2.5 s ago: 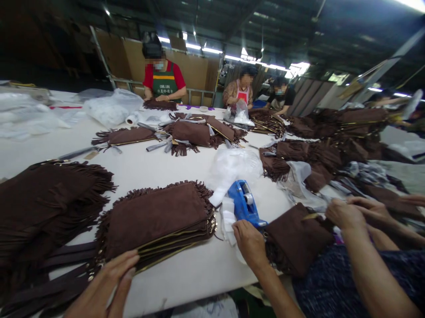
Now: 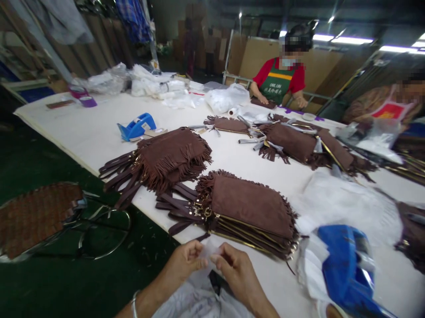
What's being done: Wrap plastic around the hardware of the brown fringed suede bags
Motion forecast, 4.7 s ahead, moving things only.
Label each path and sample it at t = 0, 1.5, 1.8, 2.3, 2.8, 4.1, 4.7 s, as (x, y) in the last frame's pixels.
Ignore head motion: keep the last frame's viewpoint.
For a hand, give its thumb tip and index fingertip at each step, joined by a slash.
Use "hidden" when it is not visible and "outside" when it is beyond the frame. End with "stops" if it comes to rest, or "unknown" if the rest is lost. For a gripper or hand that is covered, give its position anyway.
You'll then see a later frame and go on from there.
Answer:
clear plastic sleeve: (209, 254) (191, 247) (201, 243) (207, 240) (211, 229) (216, 230) (217, 233)
left hand: (209, 263)/(206, 260) (191, 244)/(190, 249) (200, 243)/(198, 245) (207, 233)/(206, 237) (208, 225)/(210, 225) (219, 216)/(217, 219) (222, 216)/(221, 220)
right hand: (215, 255)/(220, 268) (206, 226)/(206, 227) (207, 227)/(209, 232) (215, 234)/(214, 236) (219, 225)/(218, 233) (224, 220)/(220, 225) (225, 223)/(221, 226)

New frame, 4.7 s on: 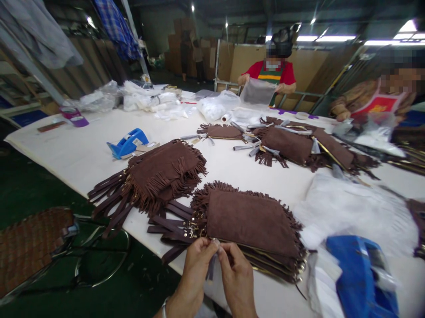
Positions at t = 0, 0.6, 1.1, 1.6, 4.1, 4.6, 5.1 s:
clear plastic sleeve: (212, 262) (214, 262) (214, 260) (213, 253) hidden hidden (208, 264)
right hand: (221, 250)/(217, 252) (221, 249)/(217, 247) (221, 246)/(218, 251) (219, 247)/(217, 250) outside outside (267, 291)/(260, 287)

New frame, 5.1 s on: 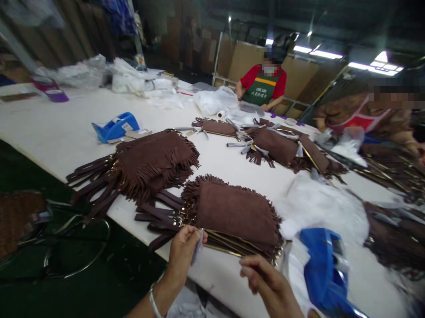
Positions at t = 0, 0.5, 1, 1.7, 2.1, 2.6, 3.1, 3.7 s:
right hand: (250, 271)/(244, 268) (205, 234)/(196, 236) (203, 231)/(196, 233) (209, 231)/(199, 225) (211, 230)/(200, 227) (208, 233)/(204, 230) (207, 234)/(206, 238) (201, 250)/(201, 235)

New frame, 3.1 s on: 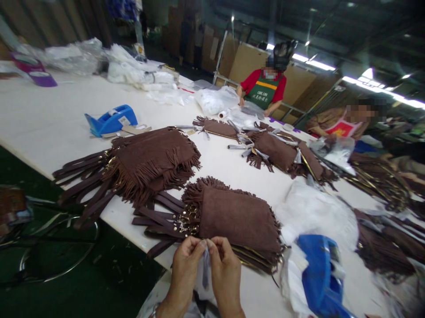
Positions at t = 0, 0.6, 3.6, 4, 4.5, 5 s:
clear plastic sleeve: (207, 265) (204, 262) (202, 270) (208, 274) stops
left hand: (205, 241)/(204, 247) (205, 242)/(205, 246) (217, 251)/(219, 253) (212, 249)/(215, 256) (214, 250)/(219, 250) (209, 247)/(220, 252)
right hand: (212, 243)/(210, 247) (206, 261)/(205, 244) (221, 257)/(218, 260) (219, 260)/(217, 264) (216, 261)/(211, 260) (225, 282)/(212, 280)

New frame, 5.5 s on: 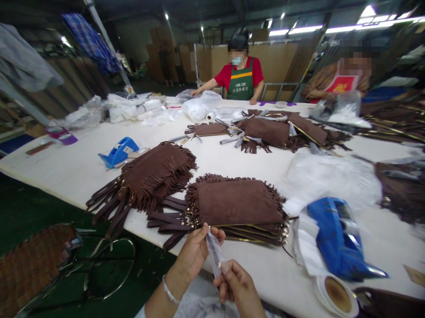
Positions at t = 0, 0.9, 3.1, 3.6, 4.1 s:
clear plastic sleeve: (214, 253) (215, 253) (208, 231) stops
clear plastic sleeve: hidden hidden (300, 209) (299, 208) (277, 242)
right hand: (224, 263)/(221, 277) (222, 267)/(219, 282) (302, 208)/(301, 212) (313, 201)/(306, 212) (267, 252)/(271, 267)

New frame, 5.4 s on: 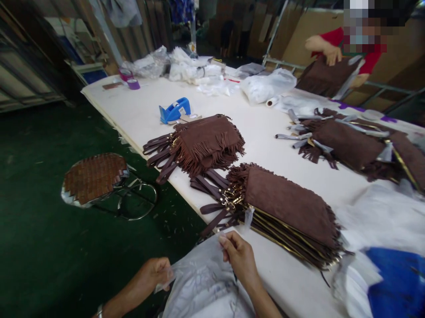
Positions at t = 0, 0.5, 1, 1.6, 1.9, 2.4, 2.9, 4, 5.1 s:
clear plastic sleeve: (166, 277) (196, 251) (183, 251) (189, 247) (195, 241) (197, 237) (214, 227) (226, 220) (230, 214)
left hand: (174, 272)/(168, 282) (193, 254)/(192, 250) (183, 247)/(181, 254) (189, 242)/(189, 249) (196, 241)/(199, 241) (199, 235)/(199, 241) (214, 223)/(217, 225) (224, 218)/(225, 213) (235, 197)/(236, 199)
right hand: (223, 238)/(223, 246) (202, 244)/(204, 255) (204, 227)/(206, 235) (205, 228)/(207, 237) (209, 226)/(206, 236) (228, 213)/(226, 213) (229, 212)/(228, 222) (238, 209)/(233, 211) (236, 214)/(231, 217)

